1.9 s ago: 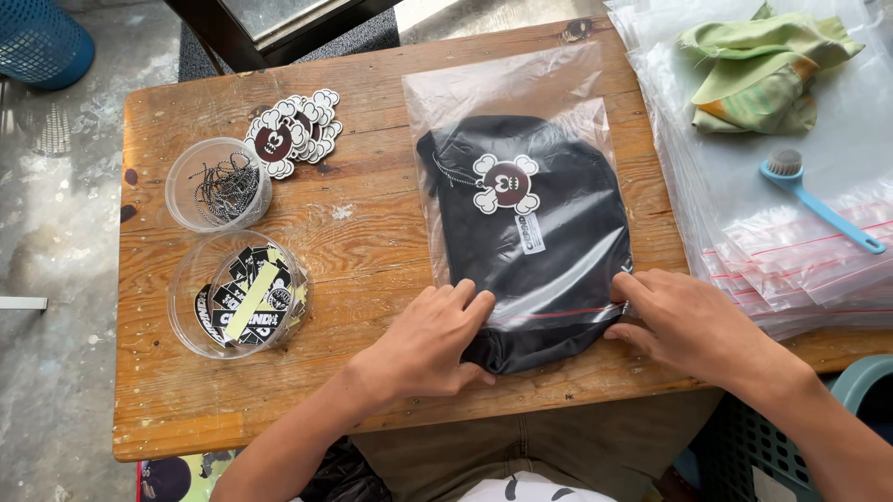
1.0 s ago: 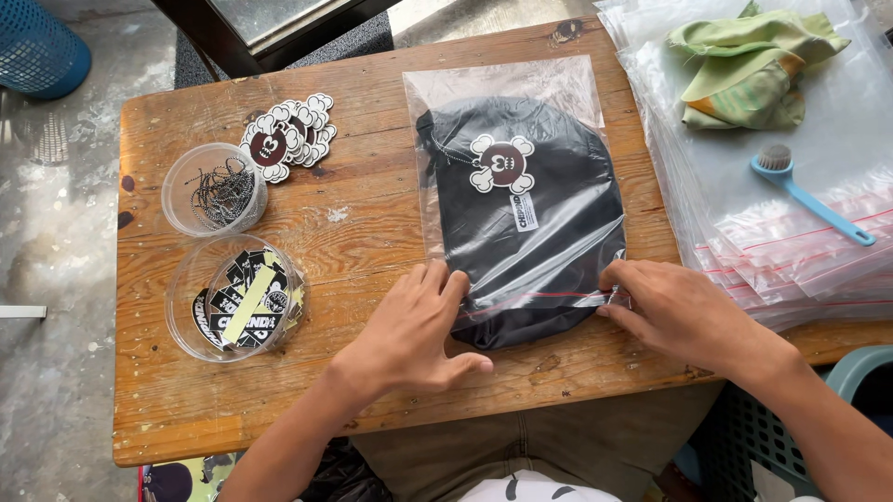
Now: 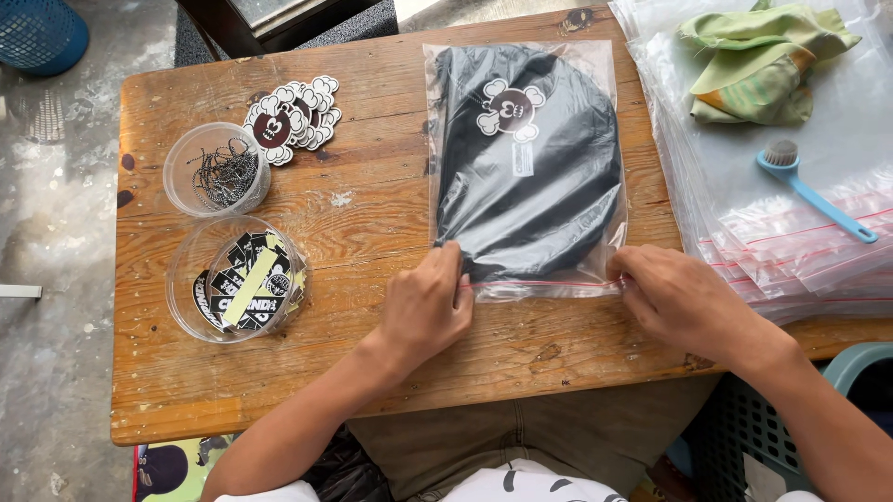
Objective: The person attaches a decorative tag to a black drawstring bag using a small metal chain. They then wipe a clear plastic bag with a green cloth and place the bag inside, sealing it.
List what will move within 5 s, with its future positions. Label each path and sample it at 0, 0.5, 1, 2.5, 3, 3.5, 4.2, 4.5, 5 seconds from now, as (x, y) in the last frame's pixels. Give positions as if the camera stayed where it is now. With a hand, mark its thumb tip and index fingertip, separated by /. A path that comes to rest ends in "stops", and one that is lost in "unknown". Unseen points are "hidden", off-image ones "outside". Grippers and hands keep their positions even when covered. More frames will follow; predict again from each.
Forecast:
clear plastic zip bag: (523, 170) (527, 173) (500, 195) (453, 215) (524, 180) (513, 178) (522, 176) stops
black fabric bag with skull tag: (526, 163) (524, 166) (498, 190) (449, 208) (521, 177) (513, 176) (516, 175) stops
black CHIPINDA sticker with yellow backing: (250, 286) (250, 286) (250, 286) (399, 299) (592, 312) (496, 230) (494, 208) stops
left hand: (463, 280)/(455, 274) (441, 288)/(448, 284) (342, 340)/(327, 334) (332, 321)/(331, 325) (502, 329)/(523, 274) (505, 291)/(499, 294) (513, 299)/(512, 281) (488, 295)/(499, 292) (483, 311)/(494, 287)
right hand: (627, 284)/(620, 282) (639, 285)/(634, 280) (538, 309)/(552, 289) (437, 279)/(430, 267) (650, 393)/(633, 341) (505, 331)/(507, 267) (562, 340)/(566, 322) (647, 295)/(648, 286) (650, 280)/(658, 286)

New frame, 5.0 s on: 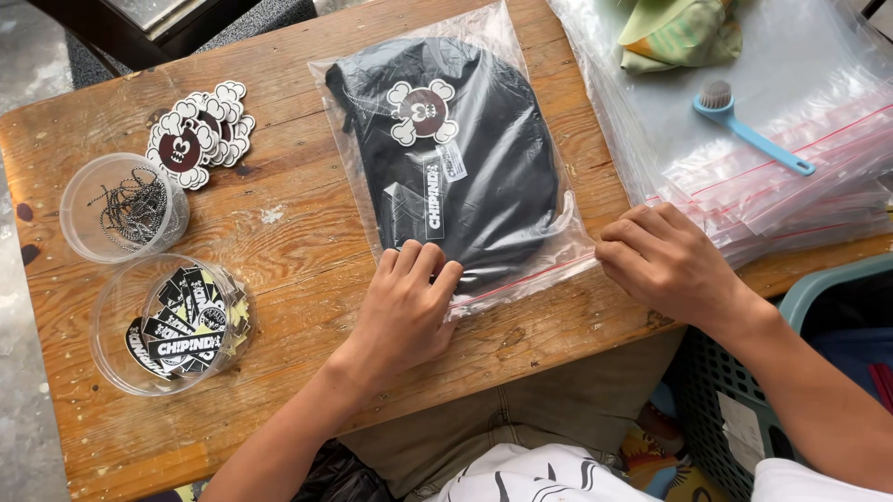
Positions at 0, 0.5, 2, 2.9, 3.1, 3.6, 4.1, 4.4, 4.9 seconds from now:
left hand: (438, 307)/(444, 282) (442, 310)/(442, 284) (457, 315)/(456, 289) stops
right hand: (598, 249)/(606, 254) (587, 257)/(597, 262) (573, 270)/(583, 277) (580, 266)/(590, 273) (575, 269)/(589, 278) (568, 270)/(575, 280) (559, 271)/(564, 278) (556, 275)/(564, 280) (551, 279)/(556, 279)

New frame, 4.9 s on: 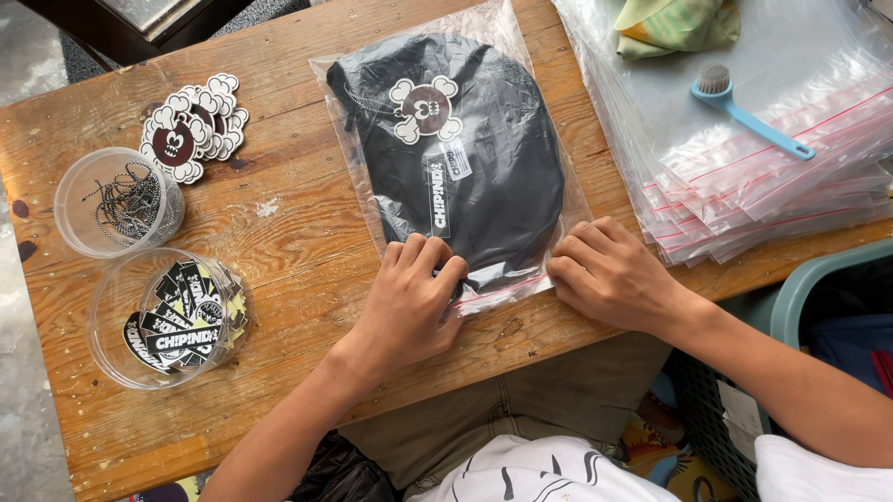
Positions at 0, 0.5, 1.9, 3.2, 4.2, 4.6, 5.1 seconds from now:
right hand: (550, 269)/(554, 269) (546, 269)/(546, 272) (513, 283)/(521, 277) (506, 285)/(508, 283) (495, 292)/(500, 292) (488, 300)/(495, 296) (481, 302)/(493, 294)

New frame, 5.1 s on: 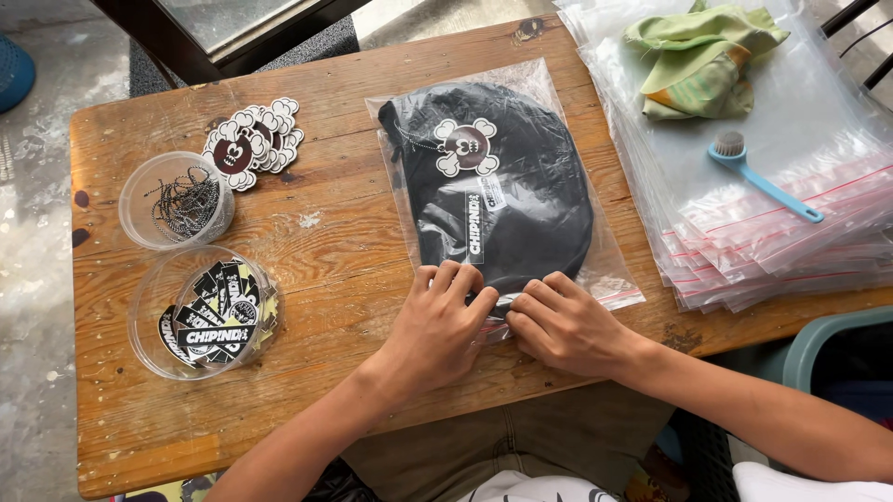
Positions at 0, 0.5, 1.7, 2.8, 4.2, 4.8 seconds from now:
left hand: (478, 329)/(484, 308) (471, 334)/(482, 307) (471, 335)/(480, 311) (462, 344)/(487, 299) (456, 356)/(487, 296) (448, 362)/(484, 300)
right hand: (506, 327)/(517, 321) (502, 327)/(511, 323) (487, 334)/(503, 325) (487, 332)/(491, 325) (471, 339)/(484, 330) (475, 338)/(495, 323)

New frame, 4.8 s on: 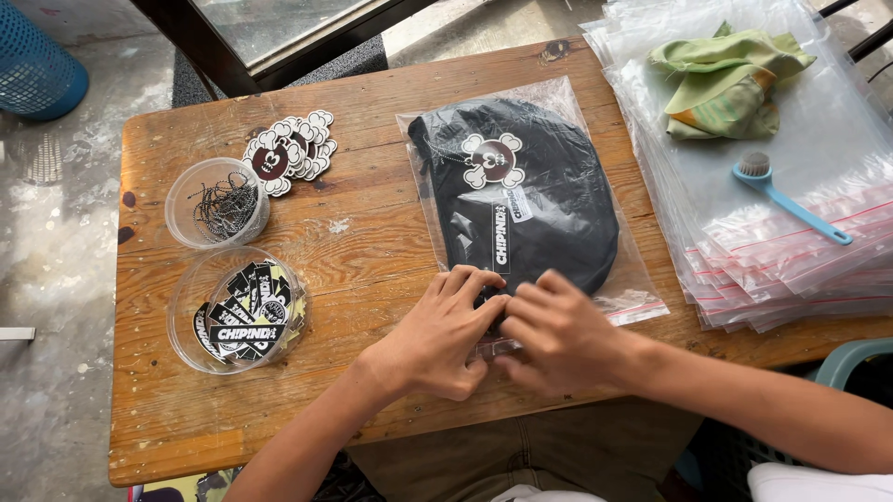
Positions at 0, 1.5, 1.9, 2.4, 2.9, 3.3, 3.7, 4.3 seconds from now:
clear plastic zip bag: (525, 213) (568, 266) (524, 296) (505, 311) stops
black fabric bag with skull tag: (516, 208) (576, 259) (531, 277) (508, 293) stops
black CHIPINDA sticker with yellow backing: (501, 236) (556, 246) hidden hidden hidden hidden hidden hidden
left hand: (467, 369)/(504, 310) (562, 324)/(580, 278) (552, 333)/(547, 313) (527, 326)/(538, 255) (516, 311)/(524, 233) (510, 309)/(516, 233) (516, 284)/(536, 225) (517, 282)/(533, 226)
right hand: (495, 346)/(515, 332) (653, 210)/(680, 205) (568, 251)/(541, 233) (508, 338)/(536, 237) (492, 372)/(519, 259) (495, 365)/(515, 265) (494, 365)/(513, 266) (501, 370)/(515, 288)

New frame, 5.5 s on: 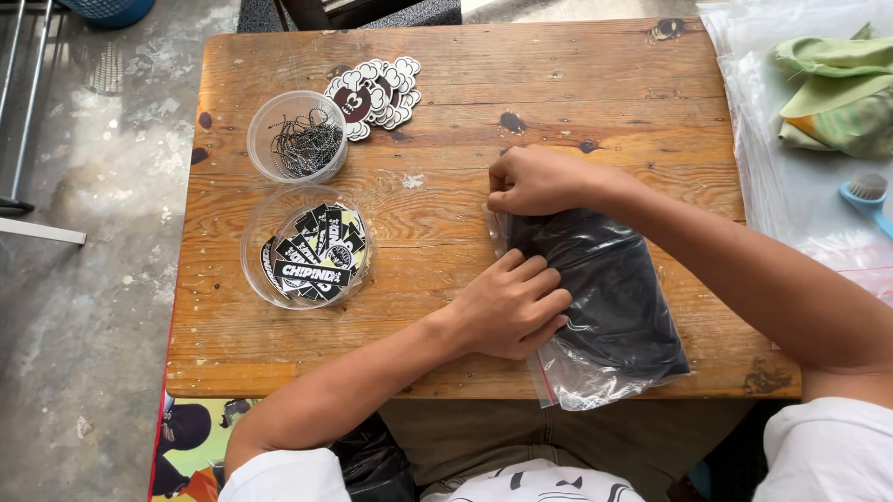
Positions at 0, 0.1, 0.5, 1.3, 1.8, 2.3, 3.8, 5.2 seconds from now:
clear plastic zip bag: (589, 296) (589, 296) (592, 300) (593, 299) (594, 300) (593, 301) (591, 294) (416, 433)
black fabric bag with skull tag: (593, 287) (593, 288) (596, 290) (597, 290) (598, 291) (598, 292) (599, 283) (427, 420)
left hand: (564, 317)/(551, 307) (564, 317)/(552, 307) (565, 319)/(556, 308) (566, 318)/(556, 308) (567, 318)/(557, 309) (567, 319)/(556, 308) (514, 258)/(497, 240) outside
right hand: (489, 202)/(507, 206) (488, 206)/(506, 208) (492, 203)/(511, 209) (494, 214)/(520, 215) (493, 225)/(524, 215) (498, 231)/(514, 229) (536, 333)/(559, 286) (550, 337)/(550, 321)

